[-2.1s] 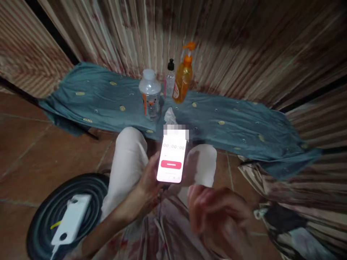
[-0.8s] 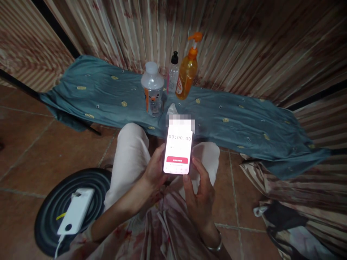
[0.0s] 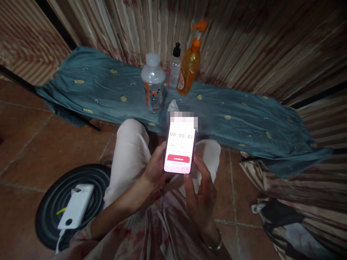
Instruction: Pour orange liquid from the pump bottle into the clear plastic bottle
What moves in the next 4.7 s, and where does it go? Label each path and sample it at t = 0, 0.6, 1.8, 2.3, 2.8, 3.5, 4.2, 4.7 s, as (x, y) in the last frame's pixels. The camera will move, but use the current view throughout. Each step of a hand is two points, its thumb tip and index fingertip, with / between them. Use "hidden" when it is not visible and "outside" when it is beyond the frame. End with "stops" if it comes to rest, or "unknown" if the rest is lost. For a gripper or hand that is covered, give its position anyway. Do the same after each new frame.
smartphone: (181, 145) (183, 144) (230, 140) (278, 134) (282, 132) (288, 130) (283, 130) (283, 130)
small white bottle cap: (152, 58) (152, 58) (152, 58) (152, 58) (152, 58) (152, 58) (152, 58) (150, 65)
right hand: (187, 176)/(196, 158) (184, 174)/(199, 155) (220, 151)/(230, 147) (272, 141)/(276, 143) unknown

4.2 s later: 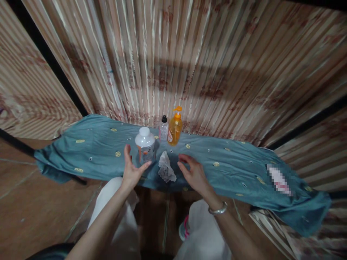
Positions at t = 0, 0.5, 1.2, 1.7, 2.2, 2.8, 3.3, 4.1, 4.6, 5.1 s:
small white bottle cap: (144, 131) (146, 133) (147, 134) hidden hidden (148, 134) (148, 131) (148, 127) (158, 169) (140, 177)
orange soap bottle: (175, 131) (175, 131) (171, 129) (151, 114) stops
left hand: (152, 161)/(129, 144) (155, 149)/(137, 134) (151, 153)/(129, 135) (154, 153)/(141, 140) (154, 154)/(144, 140) (154, 153)/(144, 139) (154, 152)/(144, 139) (154, 153)/(143, 138) (147, 159)/(130, 143) (140, 179)/(140, 169)
right hand: (180, 163)/(178, 157) (165, 162)/(168, 152) (172, 121)/(186, 112) (133, 134)/(147, 133) (138, 138)/(148, 135) (145, 139)/(147, 132) unknown

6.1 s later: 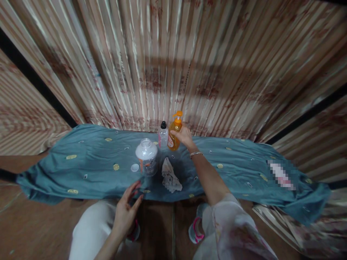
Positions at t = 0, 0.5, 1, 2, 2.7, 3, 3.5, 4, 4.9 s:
orange soap bottle: (175, 136) (191, 168) outside hidden hidden hidden hidden hidden (176, 259)
orange pump head with tube: (178, 118) (202, 131) (207, 207) (209, 227) (211, 221) (209, 223) (205, 207) (230, 184) (279, 150)
left hand: (143, 193)/(139, 182) (182, 192)/(165, 167) (191, 231)/(180, 200) outside/(184, 209) outside/(182, 206) outside/(190, 211) outside/(178, 201) (185, 256)/(178, 202) (179, 230)/(170, 189)
right hand: (172, 131)/(180, 123) (188, 149)/(195, 143) (186, 207)/(187, 194) (201, 233)/(189, 204) (196, 225)/(192, 204) (205, 229)/(190, 201) (192, 217)/(191, 196) (219, 193)/(211, 176) (260, 148)/(256, 145)

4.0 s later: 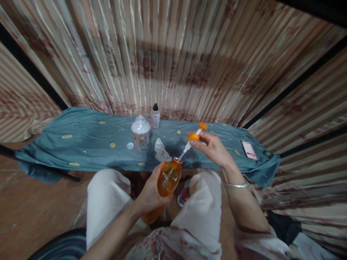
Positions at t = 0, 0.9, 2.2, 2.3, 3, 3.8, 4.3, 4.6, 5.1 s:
wide clear plastic bottle with orange print: (142, 134) (142, 134) (142, 134) (142, 134) (142, 134) (141, 133) (143, 136) (150, 143) (186, 157)
orange soap bottle: (164, 187) (161, 177) (147, 181) (147, 181) (145, 183) (136, 183) (126, 183) (124, 175) (160, 140)
orange pump head with tube: (197, 133) (236, 119) (173, 129) stops
left hand: (170, 194)/(166, 163) (167, 182)/(160, 157) (155, 183)/(141, 164) (155, 184)/(140, 164) (152, 185)/(138, 165) (144, 183)/(125, 165) (136, 185)/(115, 167) (134, 177)/(111, 159) (167, 149)/(153, 127)
right hand: (192, 144)/(189, 138) (225, 120)/(225, 119) (165, 147)/(165, 142) (161, 152)/(162, 146) (165, 146)/(166, 142) (133, 145)/(149, 128) (136, 143)/(145, 135) (142, 153)/(151, 144) (177, 165)/(183, 162)

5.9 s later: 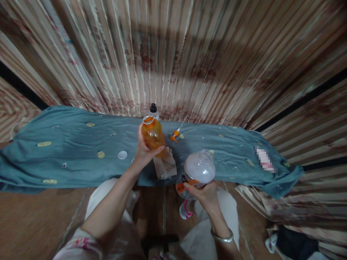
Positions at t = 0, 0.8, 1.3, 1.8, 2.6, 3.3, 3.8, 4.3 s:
wide clear plastic bottle with orange print: (197, 173) (197, 168) (195, 168) (197, 168) (204, 171) (211, 173) (214, 172) (215, 172)
orange soap bottle: (154, 138) (167, 152) (168, 153) (172, 155) (175, 157) stops
left hand: (165, 147)/(147, 124) (174, 162)/(164, 138) (174, 166)/(165, 137) (174, 167)/(172, 140) (177, 169)/(178, 144) (178, 171)/(180, 146) stops
right hand: (184, 183)/(190, 177) (185, 178)/(191, 173) (185, 180)/(193, 168) (189, 180)/(199, 165) (199, 184)/(208, 162) (209, 187)/(214, 163) (211, 188)/(217, 164) (213, 187)/(218, 162)

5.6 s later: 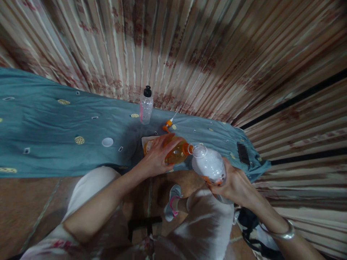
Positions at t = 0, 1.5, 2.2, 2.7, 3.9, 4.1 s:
wide clear plastic bottle with orange print: (210, 168) (215, 174) (214, 175) (212, 169) stops
left hand: (172, 162)/(181, 140) (174, 166)/(186, 146) (174, 165)/(187, 147) (173, 161)/(184, 142) (174, 162)/(186, 145) (173, 162)/(186, 145)
right hand: (209, 179)/(214, 159) (214, 187)/(219, 165) (213, 187)/(219, 165) (212, 180)/(217, 162) (214, 182)/(219, 163) (215, 182)/(219, 163)

